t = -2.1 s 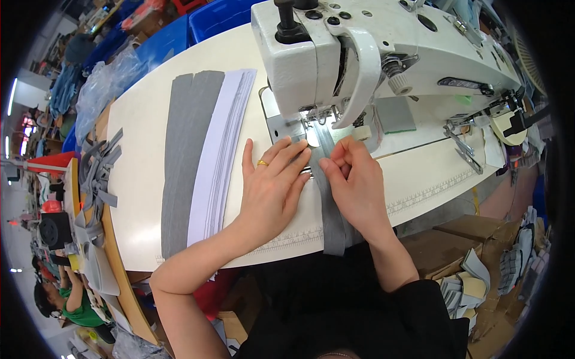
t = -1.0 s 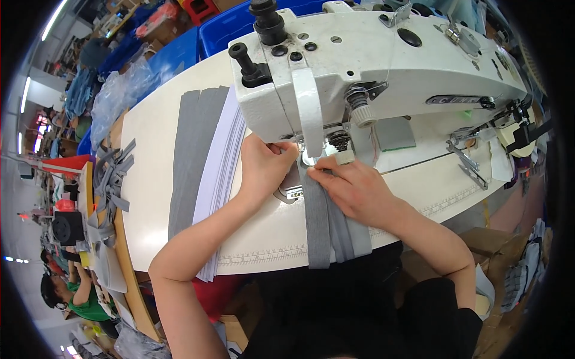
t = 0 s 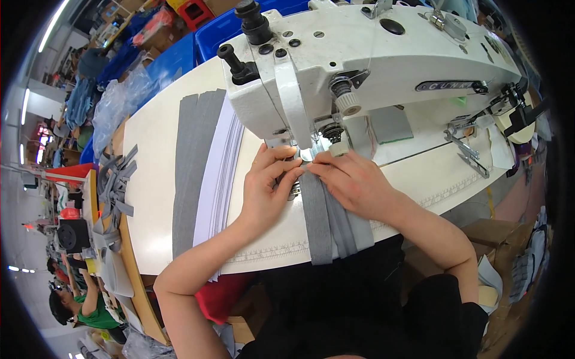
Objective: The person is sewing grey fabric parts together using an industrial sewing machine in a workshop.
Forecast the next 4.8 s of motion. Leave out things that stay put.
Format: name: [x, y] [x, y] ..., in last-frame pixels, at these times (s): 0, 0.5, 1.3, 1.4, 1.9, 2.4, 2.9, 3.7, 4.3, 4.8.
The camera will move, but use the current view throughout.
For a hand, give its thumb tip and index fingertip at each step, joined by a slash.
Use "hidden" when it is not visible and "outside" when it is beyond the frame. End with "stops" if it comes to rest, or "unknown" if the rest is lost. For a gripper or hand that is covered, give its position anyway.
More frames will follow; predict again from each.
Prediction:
narrow grey fabric binding strip: [316, 214] [321, 215] [294, 235] [294, 239] [320, 216] [326, 238] [316, 234] [317, 263] [317, 258] [320, 262]
light grey fabric panel with zipper attached: [346, 220] [348, 221] [343, 200] [339, 208] [342, 199] [350, 220] [348, 224] [350, 245] [351, 248] [346, 242]
left hand: [299, 172]/[297, 165] [299, 177]/[303, 165] [286, 215]/[296, 222] [288, 220]/[298, 224] [324, 260]/[318, 247] [343, 269]/[345, 266] [332, 268]/[336, 260] [348, 296]/[335, 306] [344, 295]/[335, 301] [339, 302]/[340, 296]
right hand: [331, 182]/[316, 169] [335, 178]/[332, 169] [342, 265]/[354, 264] [338, 272]/[352, 272] [336, 264]/[348, 262] [348, 292]/[353, 285] [352, 310]/[359, 307] [348, 311]/[358, 311] [350, 320]/[347, 317] [345, 320]/[344, 316]

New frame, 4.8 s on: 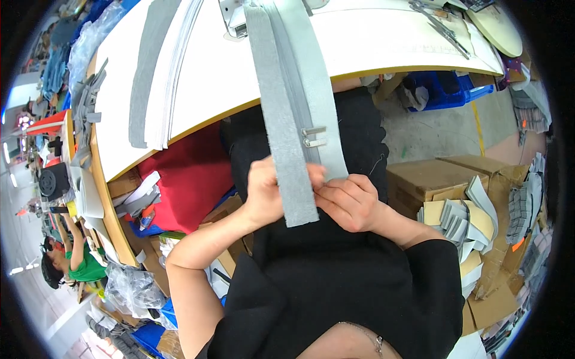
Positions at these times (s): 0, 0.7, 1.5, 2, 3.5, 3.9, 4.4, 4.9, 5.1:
narrow grey fabric binding strip: [279, 112] [266, 105] [214, 72] [261, 64] [265, 54] [265, 58] [263, 46] [260, 37] [265, 37]
light grey fabric panel with zipper attached: [307, 90] [307, 97] [302, 90] [300, 81] [301, 60] [298, 49] [289, 27] [288, 19] [290, 19]
left hand: [308, 168]/[308, 160] [297, 112]/[294, 129] [238, 59]/[210, 28] [242, 47]/[236, 16] [252, 32]/[256, 18] [250, 34]/[258, 19] [252, 37]/[258, 22] [251, 32]/[258, 17] [250, 30]/[257, 19]
right hand: [319, 203]/[318, 194] [324, 212]/[320, 205] [321, 209]/[318, 202] [319, 207]/[316, 201] [308, 178]/[302, 170] [300, 155]/[294, 146] [289, 119]/[283, 109] [286, 95]/[280, 85] [289, 96]/[282, 86]

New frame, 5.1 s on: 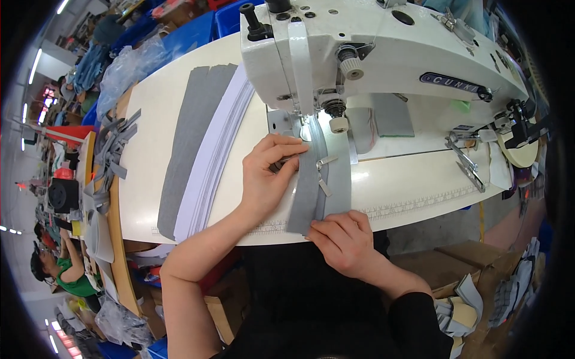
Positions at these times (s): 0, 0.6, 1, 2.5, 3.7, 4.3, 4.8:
narrow grey fabric binding strip: [307, 171] [292, 168] [296, 171] [306, 170] [310, 173] [311, 168] [312, 164]
light grey fabric panel with zipper attached: [334, 154] [334, 160] [332, 157] [329, 165] [328, 166] [326, 160] [327, 157]
right hand: [317, 237]/[314, 229] [335, 239]/[331, 234] [325, 214]/[329, 180] [328, 177]/[328, 156] [341, 169]/[340, 162] [342, 172]/[331, 161] [342, 170]/[331, 157]

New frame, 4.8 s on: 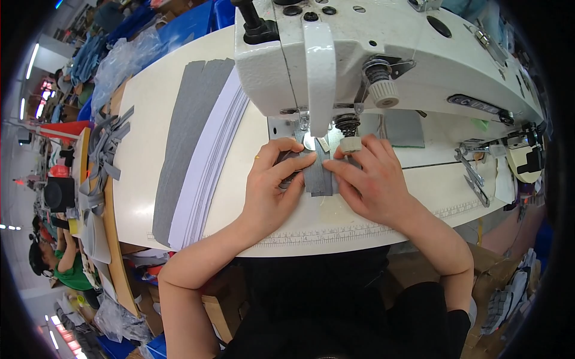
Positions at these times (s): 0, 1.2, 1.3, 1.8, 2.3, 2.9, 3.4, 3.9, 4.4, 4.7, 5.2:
wide light grey fabric panel: [403, 128] [403, 128] [403, 128] [403, 128] [405, 127] [424, 147] [438, 199] [412, 218] [368, 226] [256, 225] [258, 206]
green strip: hidden hidden hidden hidden hidden [405, 180] [377, 241] [402, 204] [373, 244] [409, 204] hidden
left hand: [298, 175]/[312, 157] [308, 172]/[306, 154] [308, 173]/[306, 154] [312, 173]/[309, 155] [299, 164]/[298, 150] [375, 195]/[375, 181] [384, 201]/[376, 190] [359, 247]/[365, 237] [301, 274]/[311, 262] [209, 248]/[231, 234] [210, 235]/[207, 168]
right hand: [346, 180]/[335, 167] [349, 163]/[343, 144] [349, 162]/[344, 143] [404, 129]/[405, 125] [410, 130]/[414, 129] [419, 167]/[423, 164] [393, 242]/[401, 237] [386, 239]/[372, 226] [385, 261]/[372, 262] [417, 192]/[415, 192] [393, 183]/[394, 175]

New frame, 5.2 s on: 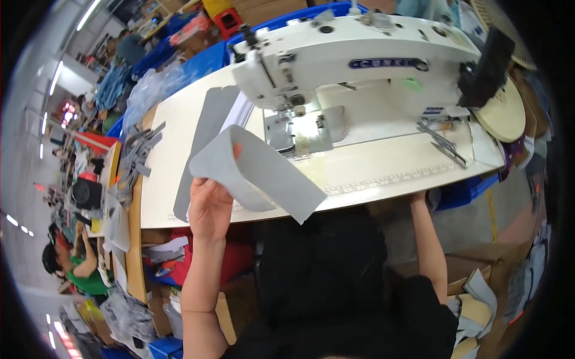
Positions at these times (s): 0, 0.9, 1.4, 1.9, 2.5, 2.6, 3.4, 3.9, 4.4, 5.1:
wide light grey fabric panel: [241, 157] [264, 212] [271, 214] [280, 195] [301, 184] [302, 179] [302, 182] [312, 184] [316, 185] [230, 220]
grey zipper: hidden hidden hidden hidden hidden hidden hidden hidden [122, 172] [201, 168]
left hand: [211, 180]/[213, 144] [266, 199]/[292, 175] [273, 163]/[295, 155] [212, 161]/[222, 146] [293, 168]/[289, 163] [291, 170]/[290, 165] [188, 140]/[184, 138] [150, 171]/[148, 174] [119, 177]/[119, 185] [227, 165]/[233, 155]
right hand: [387, 182]/[388, 176] [314, 245]/[309, 230] [307, 211]/[313, 193] [321, 173]/[322, 168] [320, 152]/[322, 147] [317, 147]/[318, 144] [323, 134]/[324, 133] [325, 127]/[327, 127] [329, 128]/[329, 127] [261, 191]/[262, 188]

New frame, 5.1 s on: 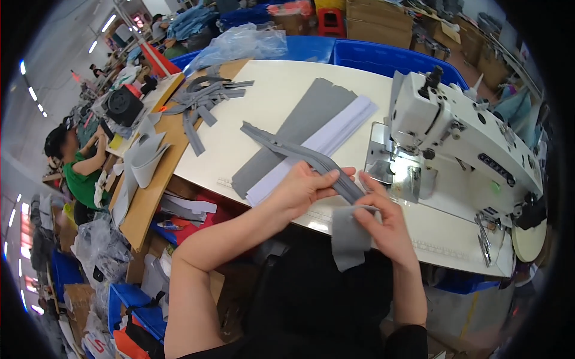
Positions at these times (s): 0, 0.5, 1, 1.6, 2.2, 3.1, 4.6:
wide light grey fabric panel: [350, 235] [367, 242] [424, 270] [431, 259] [435, 245] [400, 236] [399, 234]
grey zipper: [305, 155] [335, 176] [392, 266] [411, 256] [411, 246] [386, 231] [385, 226]
left hand: [334, 168]/[338, 161] [345, 185]/[351, 175] [400, 256]/[405, 253] [409, 249]/[411, 244] [422, 225]/[425, 217] [386, 220]/[387, 203] [374, 200]/[381, 191]
right hand: [358, 212]/[358, 209] [378, 226]/[379, 224] [444, 241]/[438, 239] [451, 237]/[447, 228] [437, 224]/[437, 220] [400, 202]/[406, 205] [395, 174]/[403, 181]

